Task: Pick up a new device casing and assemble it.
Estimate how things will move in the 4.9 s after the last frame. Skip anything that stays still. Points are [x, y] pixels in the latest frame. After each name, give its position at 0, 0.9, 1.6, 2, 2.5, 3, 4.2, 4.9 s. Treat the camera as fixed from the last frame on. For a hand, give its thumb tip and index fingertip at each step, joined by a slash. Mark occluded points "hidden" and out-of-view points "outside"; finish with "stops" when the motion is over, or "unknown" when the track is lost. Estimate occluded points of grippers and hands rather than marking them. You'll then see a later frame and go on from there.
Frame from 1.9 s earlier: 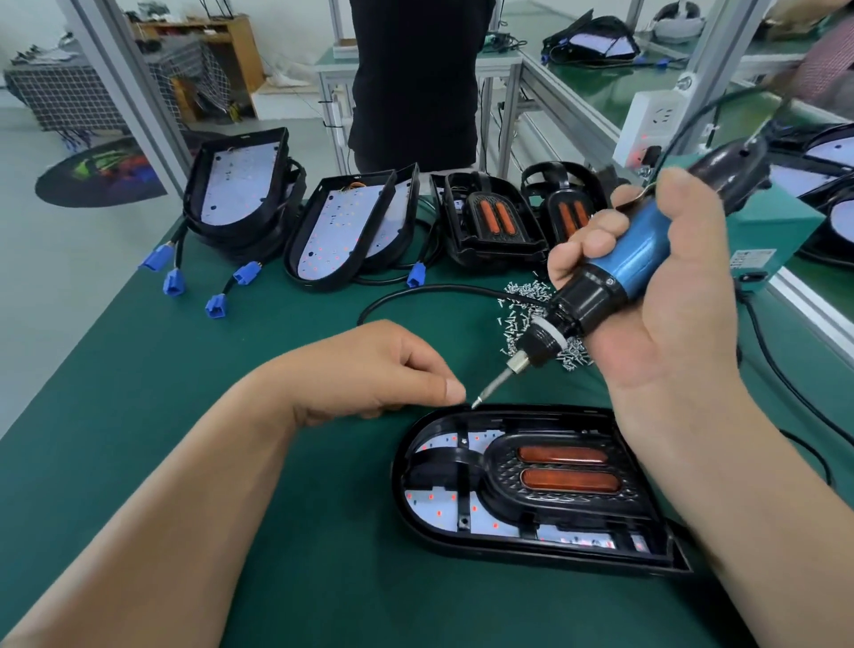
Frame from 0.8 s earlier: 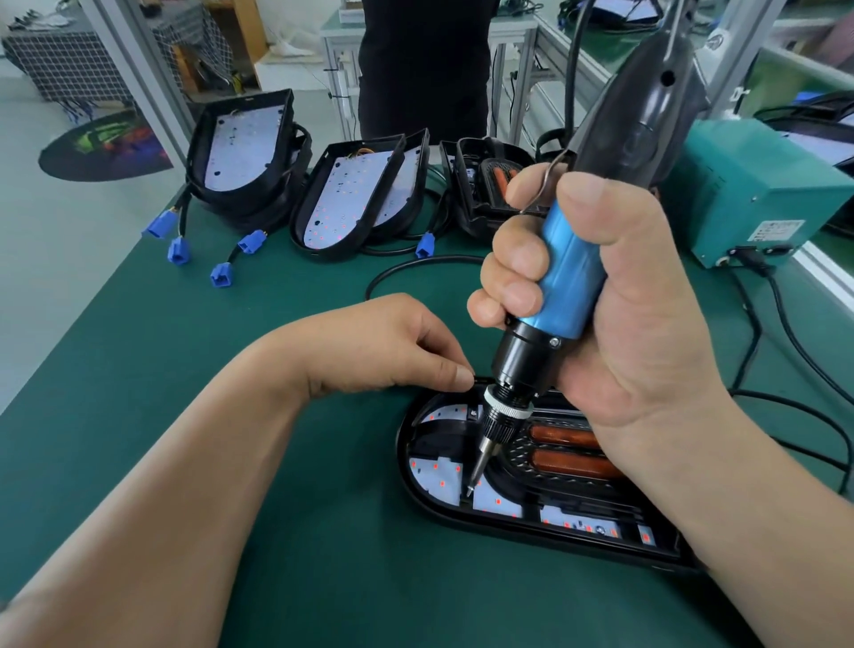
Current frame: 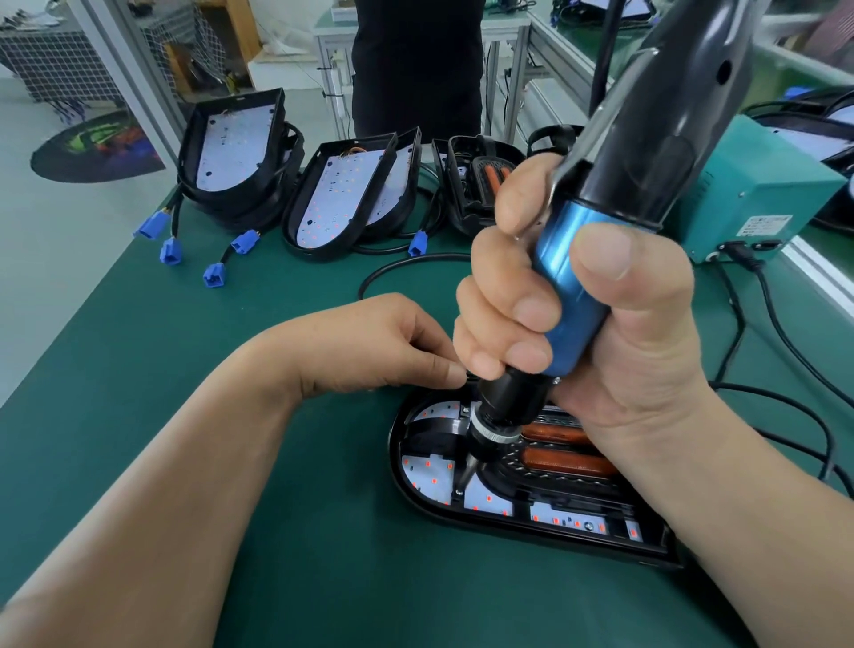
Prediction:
blue and black electric screwdriver: [576, 274] [663, 217] [671, 212] [663, 215] [646, 215] [624, 226] [629, 222] [692, 204]
assembled black lamp with orange reflectors: [531, 476] [524, 457] stops
left hand: [473, 377]/[453, 385] [467, 290]/[480, 310] [475, 306]/[496, 307] [482, 324]/[502, 314] [476, 329]/[489, 319] [471, 322]/[489, 308] [476, 308]/[471, 318] [486, 326]/[488, 347]
right hand: [548, 249]/[486, 238] [691, 145]/[672, 167] [703, 142]/[682, 161] [696, 142]/[674, 163] [671, 135]/[651, 165] [643, 155]/[625, 186] [659, 151]/[642, 182] [711, 128]/[688, 158]

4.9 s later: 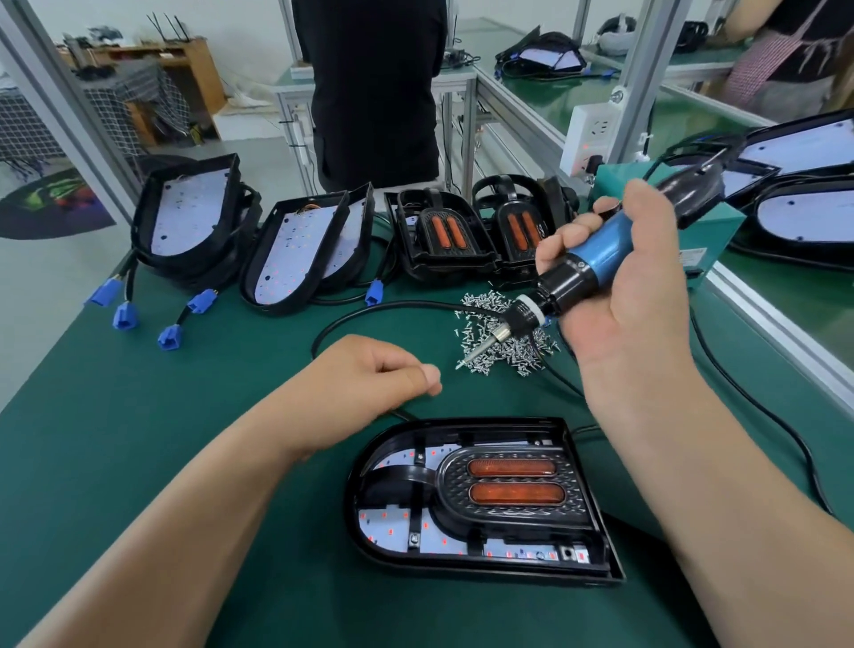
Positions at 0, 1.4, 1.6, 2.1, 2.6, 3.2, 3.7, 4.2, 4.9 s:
blue and black electric screwdriver: [607, 251] [740, 328] [744, 326] [746, 344] [748, 369] [726, 361] [727, 296] [663, 331] [618, 350]
assembled black lamp with orange reflectors: [480, 498] [472, 483] [472, 481] [474, 489] [473, 494] [474, 493] [473, 496] [474, 490] [472, 477]
left hand: [434, 374]/[440, 393] [454, 412]/[433, 419] [452, 411]/[432, 419] [462, 409]/[435, 419] [468, 415]/[435, 418] [468, 413]/[437, 414] [460, 419]/[431, 416] [458, 432]/[420, 441] [448, 426]/[441, 416]
right hand: [613, 187]/[598, 212] [757, 247]/[683, 258] [756, 247]/[685, 261] unknown

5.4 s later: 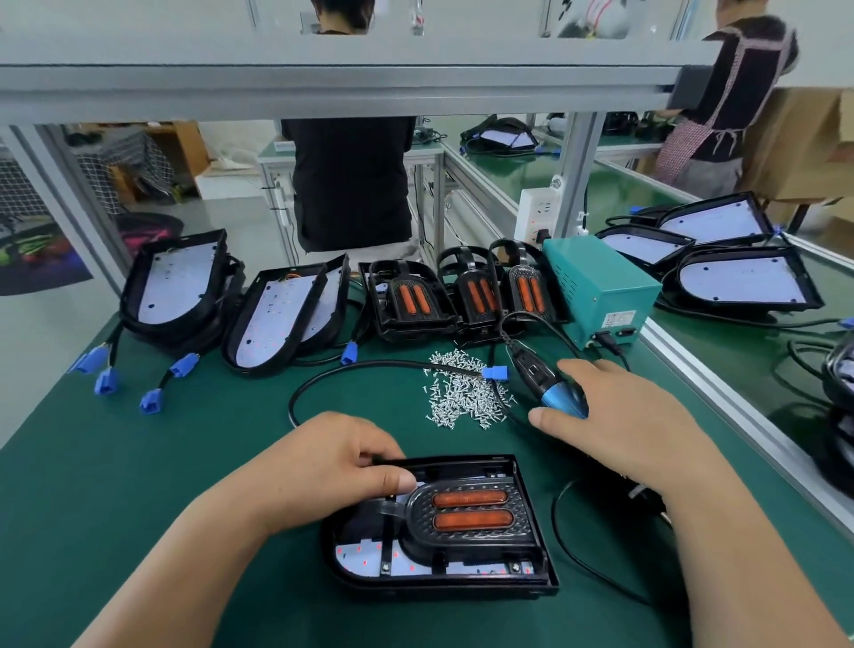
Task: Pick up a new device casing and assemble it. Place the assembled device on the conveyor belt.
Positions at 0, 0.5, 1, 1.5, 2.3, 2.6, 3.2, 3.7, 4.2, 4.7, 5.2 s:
blue and black electric screwdriver: [563, 398] [575, 410] [588, 423] stops
assembled black lamp with orange reflectors: [440, 524] [442, 523] [447, 501] [422, 389] [465, 357] [563, 336] outside outside outside outside outside
left hand: [411, 480]/[403, 477] [411, 478]/[399, 478] [410, 459]/[383, 472] [372, 388]/[344, 417] [394, 380]/[392, 423] [382, 384]/[396, 418] [381, 384]/[393, 416] [380, 383]/[392, 413] [380, 383]/[393, 416] [384, 386]/[395, 420] [387, 387]/[397, 420]
right hand: [532, 409]/[558, 380] [492, 361]/[481, 363] [497, 348]/[488, 351] [535, 336]/[518, 364] [514, 372]/[491, 370] [623, 348]/[597, 299] outside outside outside outside outside

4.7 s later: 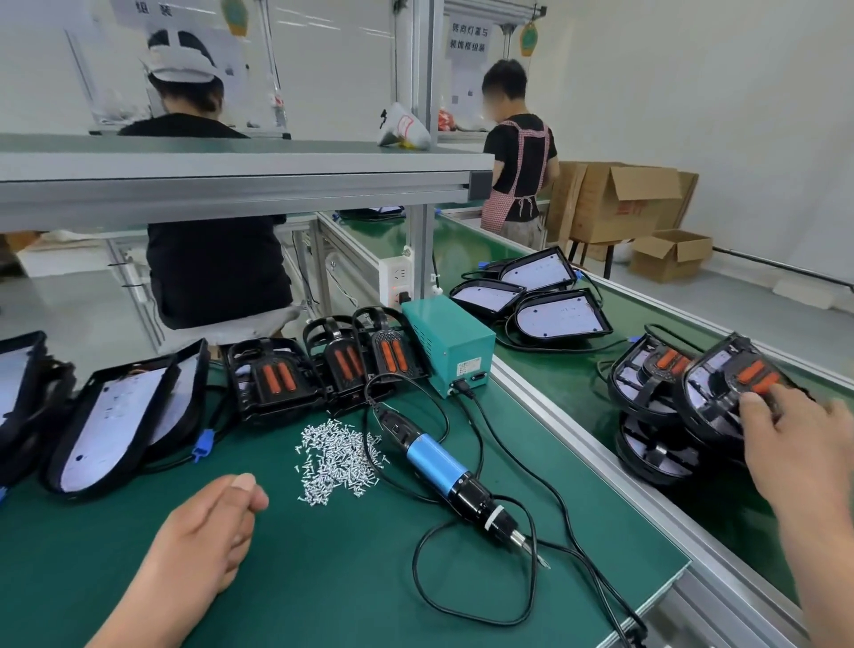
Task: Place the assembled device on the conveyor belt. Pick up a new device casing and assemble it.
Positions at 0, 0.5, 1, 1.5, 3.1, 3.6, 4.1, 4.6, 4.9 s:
assembled black lamp with orange reflectors: [741, 390] [670, 369] hidden hidden hidden hidden hidden hidden hidden
black casing with white LED board: [109, 428] [109, 428] [109, 428] [101, 431] [339, 411] [367, 399] [387, 390] [264, 398] [250, 399]
left hand: [245, 480]/[260, 513] [248, 480]/[262, 513] [229, 480]/[242, 501] [136, 495]/[152, 487] [164, 495]/[168, 441] [218, 465]/[200, 425] [172, 452]/[173, 451] [198, 465]/[198, 466] [164, 462]/[170, 448]
right hand: [758, 394]/[756, 415] [635, 387]/[639, 374] [354, 408]/[352, 423] [150, 379]/[155, 381] [332, 353]/[317, 353] unknown

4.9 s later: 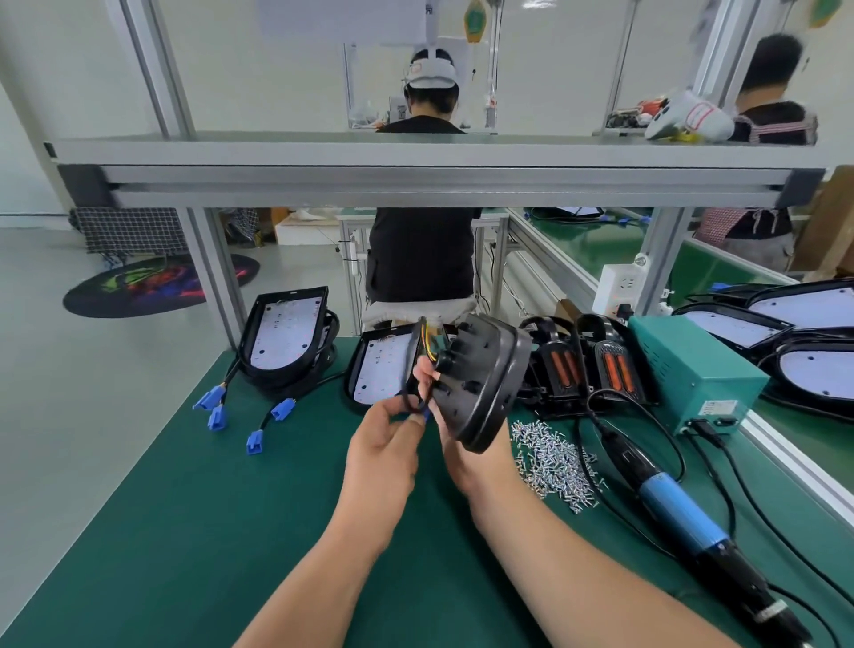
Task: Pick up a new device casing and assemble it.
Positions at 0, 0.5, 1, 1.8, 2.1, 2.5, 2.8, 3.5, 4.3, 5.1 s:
black casing with white LED board: [478, 379] [566, 328] [758, 524] [523, 444] [500, 543] [487, 609] [489, 611] [505, 606] stops
black insert frame with orange reflectors: [497, 364] [497, 364] [497, 364] [497, 364] [497, 364] [497, 364] [497, 364] [486, 354] [495, 344] [482, 343]
left hand: [414, 417]/[422, 406] [397, 423]/[420, 411] [424, 412]/[439, 405] [423, 407]/[399, 453] [419, 431]/[361, 459] [374, 423]/[339, 468] [398, 441]/[366, 498] [493, 529]/[480, 544] [488, 522]/[460, 546] [490, 520]/[473, 544]
right hand: [432, 379]/[427, 365] [488, 308]/[461, 297] [601, 454]/[542, 499] [582, 459]/[590, 496] [594, 544]/[576, 523] [586, 623]/[573, 501] [585, 613]/[585, 506] [447, 364]/[489, 353] [520, 351]/[535, 371] [487, 349]/[504, 360]

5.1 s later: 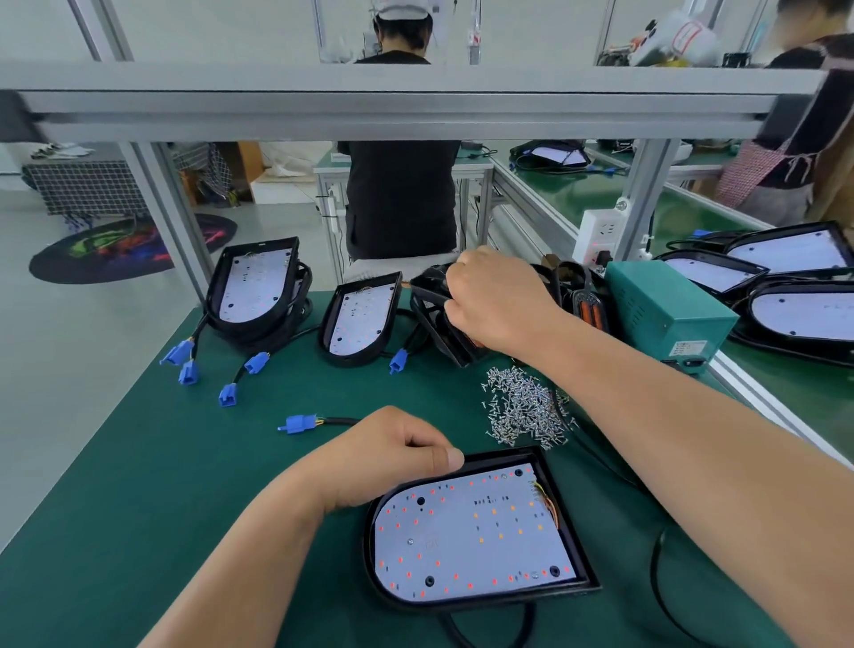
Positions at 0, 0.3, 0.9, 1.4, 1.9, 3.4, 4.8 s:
black casing with white LED board: [474, 530] [473, 530] [473, 528] [466, 537] [465, 537] [480, 549] [491, 546]
black insert frame with orange reflectors: [454, 287] [462, 278] [490, 354] [511, 501] [499, 524] [490, 543] [499, 539]
left hand: [460, 458]/[444, 480] [462, 459]/[442, 482] [463, 455]/[432, 476] [449, 449]/[434, 476] [454, 452]/[442, 479] [481, 472]/[461, 482] [483, 459]/[435, 478]
right hand: [460, 294]/[476, 304] [474, 285]/[490, 286] [525, 382]/[547, 385] [587, 528]/[600, 530] [561, 571]/[580, 579] [519, 618]/[526, 578] [614, 446]/[642, 419]

